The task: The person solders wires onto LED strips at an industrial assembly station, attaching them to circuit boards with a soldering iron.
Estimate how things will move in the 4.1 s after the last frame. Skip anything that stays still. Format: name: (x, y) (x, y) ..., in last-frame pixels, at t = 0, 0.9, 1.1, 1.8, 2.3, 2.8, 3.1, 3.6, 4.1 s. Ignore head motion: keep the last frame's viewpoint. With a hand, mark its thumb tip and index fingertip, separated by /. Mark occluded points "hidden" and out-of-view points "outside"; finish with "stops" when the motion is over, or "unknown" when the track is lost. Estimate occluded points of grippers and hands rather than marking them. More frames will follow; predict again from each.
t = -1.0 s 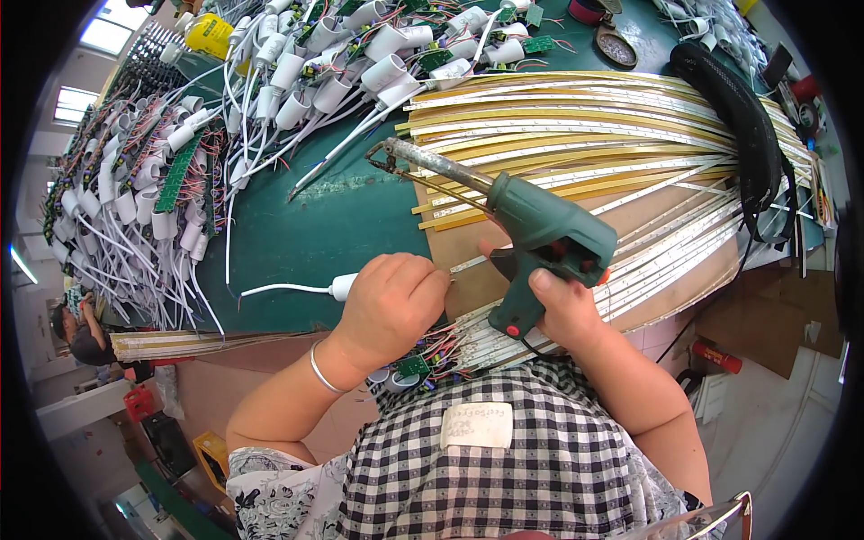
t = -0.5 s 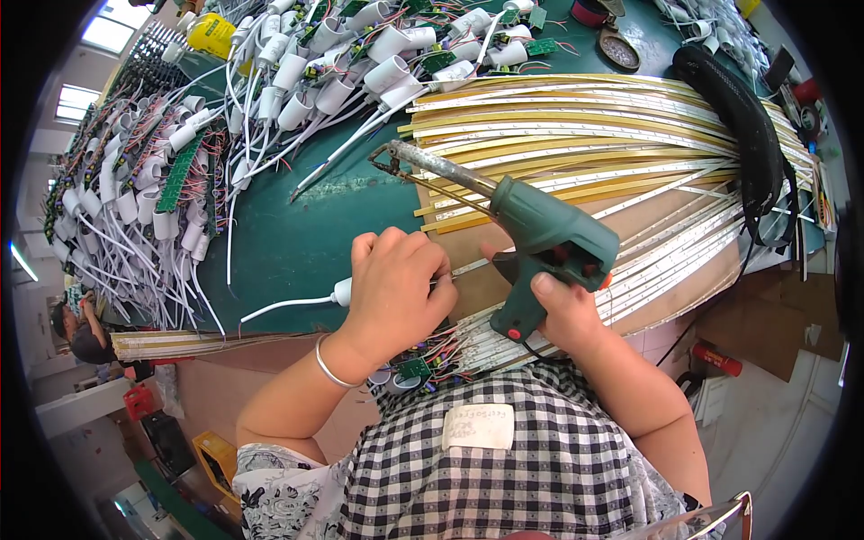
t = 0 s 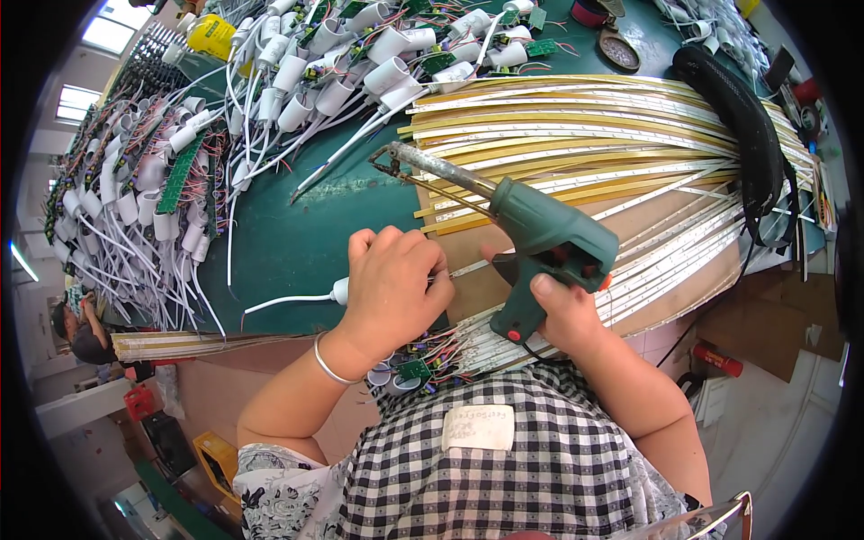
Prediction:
green soldering gun: (543, 231) (542, 230) (542, 229) (631, 325) (586, 354) (581, 352) (599, 347) (604, 204) (592, 187)
white end cap with cable: (342, 292) (341, 291) (343, 291) (346, 292) (348, 291) (349, 291) (349, 291) (367, 284) (384, 259)
left hand: (434, 274)/(432, 273) (437, 276)/(432, 277) (440, 276)/(434, 279) (442, 279)/(437, 278) (442, 277)/(439, 279) (443, 277)/(439, 277) (445, 279)/(440, 279) (458, 281)/(444, 275) (467, 261)/(456, 253)
right hand: (524, 281)/(511, 223) (525, 279)/(511, 218) (526, 279)/(511, 218) (602, 366)/(589, 309) (566, 386)/(571, 344) (562, 381)/(566, 343) (574, 380)/(578, 332) (608, 243)/(559, 196) (592, 232)/(566, 167)

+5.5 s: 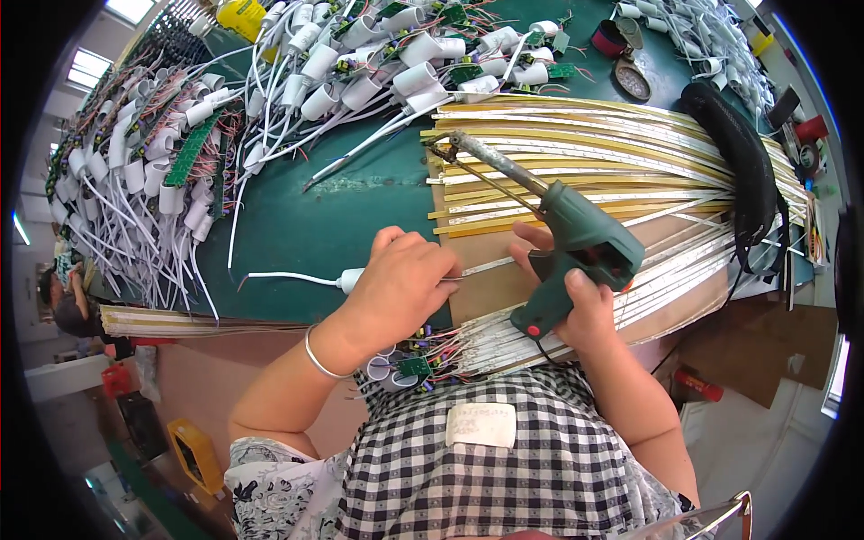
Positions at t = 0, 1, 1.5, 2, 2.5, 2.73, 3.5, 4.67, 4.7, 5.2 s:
green soldering gun: hidden (576, 233) (575, 233) (576, 232) (635, 285) (599, 349) (578, 351) (611, 198) (607, 198) (598, 183)
white end cap with cable: (351, 281) (349, 285) (351, 288) (351, 287) (352, 288) (353, 288) (354, 288) (395, 257) (393, 256) (385, 236)
left hand: (449, 287)/(450, 278) (446, 274)/(443, 271) (443, 275)/(441, 272) (444, 277)/(446, 271) (444, 278)/(444, 274) (446, 276)/(447, 273) (446, 277)/(447, 272) (477, 262)/(468, 254) (475, 261)/(467, 253) (468, 242)/(460, 239)

